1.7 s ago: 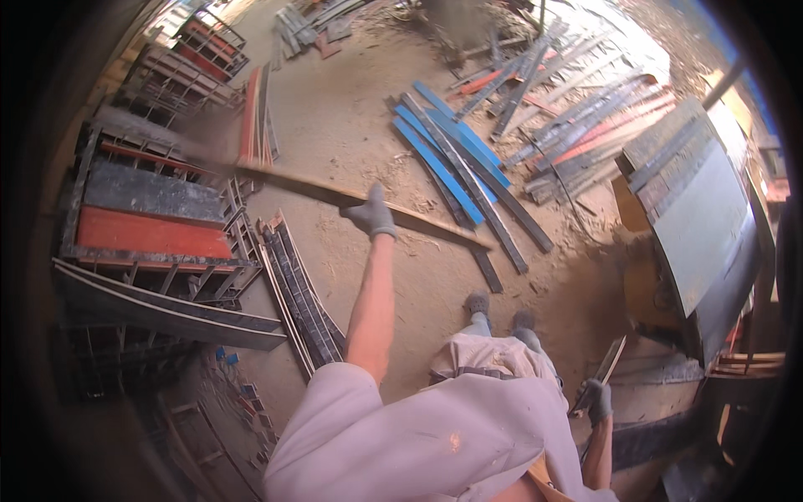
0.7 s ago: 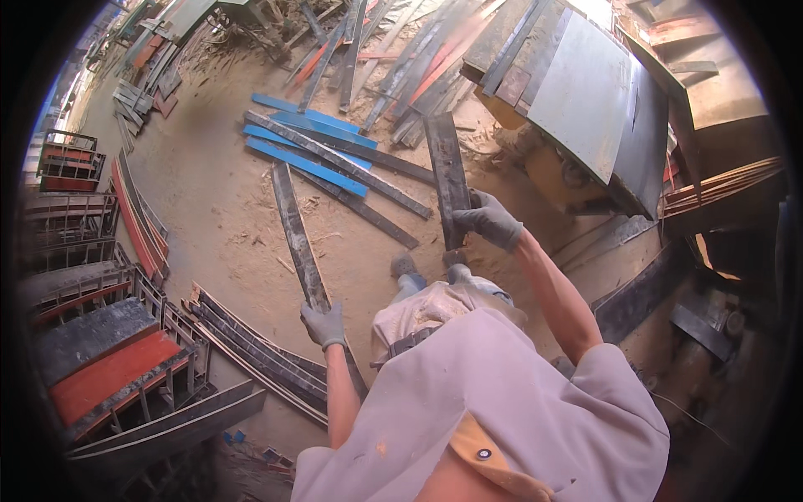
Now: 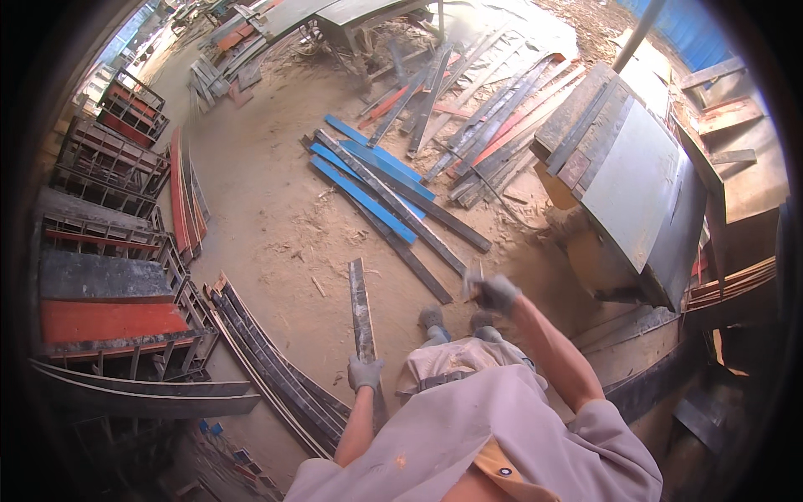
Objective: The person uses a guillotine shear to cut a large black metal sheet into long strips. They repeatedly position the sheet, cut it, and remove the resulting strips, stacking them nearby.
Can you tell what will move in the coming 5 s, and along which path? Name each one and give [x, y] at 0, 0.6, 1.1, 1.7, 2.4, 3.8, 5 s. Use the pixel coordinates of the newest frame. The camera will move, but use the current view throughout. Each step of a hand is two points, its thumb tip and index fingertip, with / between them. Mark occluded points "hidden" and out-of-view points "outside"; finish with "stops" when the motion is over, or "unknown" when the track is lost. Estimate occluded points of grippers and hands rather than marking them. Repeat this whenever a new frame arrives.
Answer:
long narrow worn dark strip: [364, 333] [410, 226] [434, 228] [420, 231] [424, 238] [452, 49] hidden
short dark offcut strip: [472, 281] [455, 283] [438, 284] hidden hidden hidden hidden
left hand: [380, 362]/[361, 359] [389, 256]/[381, 244] [386, 358]/[376, 364] [353, 344]/[357, 363] [377, 339]/[374, 348] [391, 312]/[396, 319] [632, 221]/[624, 228]
right hand: [469, 269]/[467, 273] [383, 296]/[382, 288] [437, 227]/[422, 235] [409, 251]/[410, 253] [397, 292]/[397, 304] [483, 281]/[471, 285] [661, 368]/[652, 370]

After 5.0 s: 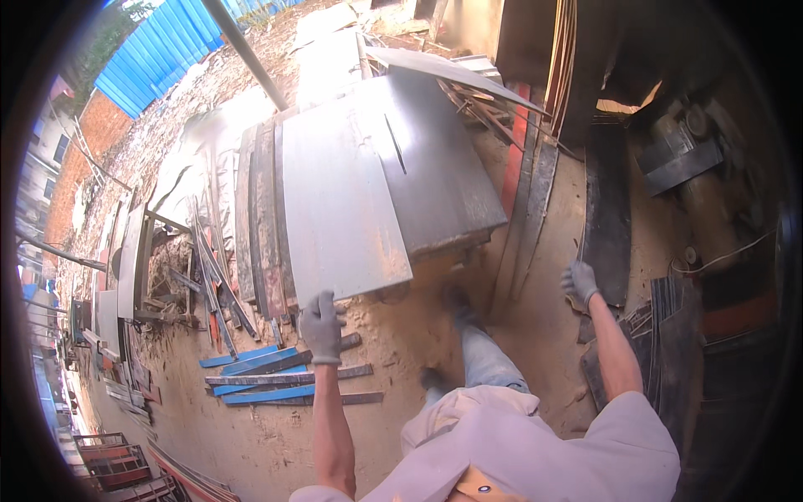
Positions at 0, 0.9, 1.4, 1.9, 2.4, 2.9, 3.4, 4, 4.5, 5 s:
large black sheet: [454, 75] [447, 76] [500, 114] [543, 228] [568, 340] [566, 441] [561, 462] [550, 428] [543, 393] [536, 351]
left hand: [325, 293]/[335, 299] [388, 81]/[382, 88] [441, 224]/[433, 233] [473, 399]/[467, 402] [486, 486]/[483, 486] outside outside outside outside outside/[476, 498]
right hand: [572, 258]/[566, 269] [549, 117]/[551, 128] [629, 183]/[620, 193] [646, 314]/[635, 320] [644, 400]/[637, 403] [629, 470]/[624, 467] [625, 477]/[621, 474] [625, 462]/[621, 466] [627, 451]/[623, 450] [627, 427]/[620, 435]

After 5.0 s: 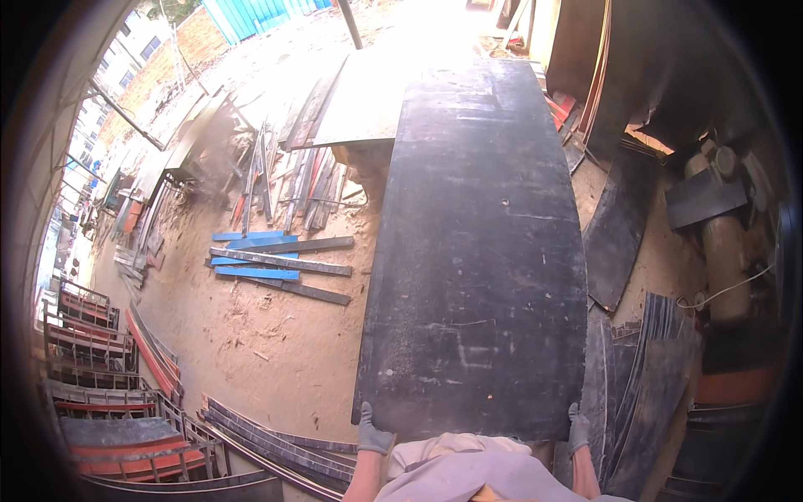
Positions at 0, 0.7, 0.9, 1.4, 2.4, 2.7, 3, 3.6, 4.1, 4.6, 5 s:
large black sheet: [479, 232] [477, 172] [476, 152] [476, 119] [458, 88] [449, 85] [446, 89] [439, 72] [451, 62] [454, 55] [462, 59]
left hand: [364, 405]/[377, 401] [383, 327]/[393, 329] [388, 297]/[396, 303] [399, 224]/[403, 231] [422, 139]/[424, 144] [422, 148]/[418, 145] [416, 148]/[414, 146] [410, 145]/[411, 141] [408, 133]/[411, 126] [405, 115]/[409, 112] [404, 102]/[408, 98]
right hand: [575, 403]/[567, 417] [580, 334]/[583, 338] [578, 296]/[585, 302] [574, 228]/[577, 243] unknown

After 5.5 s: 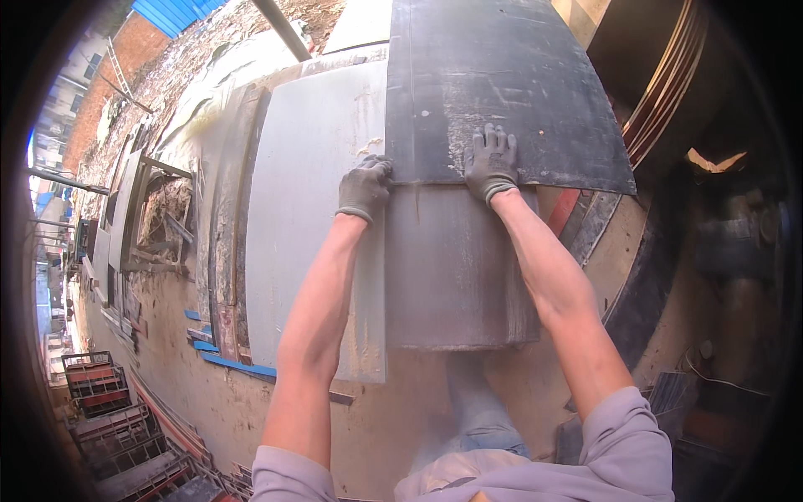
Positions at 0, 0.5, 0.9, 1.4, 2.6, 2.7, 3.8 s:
large black sheet: [502, 88] [528, 49] [508, 37] [530, 37] hidden hidden hidden
long black strip: hidden [397, 57] [341, 116] [317, 166] [353, 408] [351, 415] outside
left hand: [384, 179]/[391, 167] [376, 122]/[376, 126] [280, 285]/[287, 283] [258, 450]/[264, 440] outside outside outside
right hand: [471, 149]/[480, 129] [475, 88]/[478, 82] [498, 57]/[501, 62] [491, 63]/[490, 65] [321, 395]/[326, 400] [321, 415]/[322, 419] [271, 447]/[278, 446]

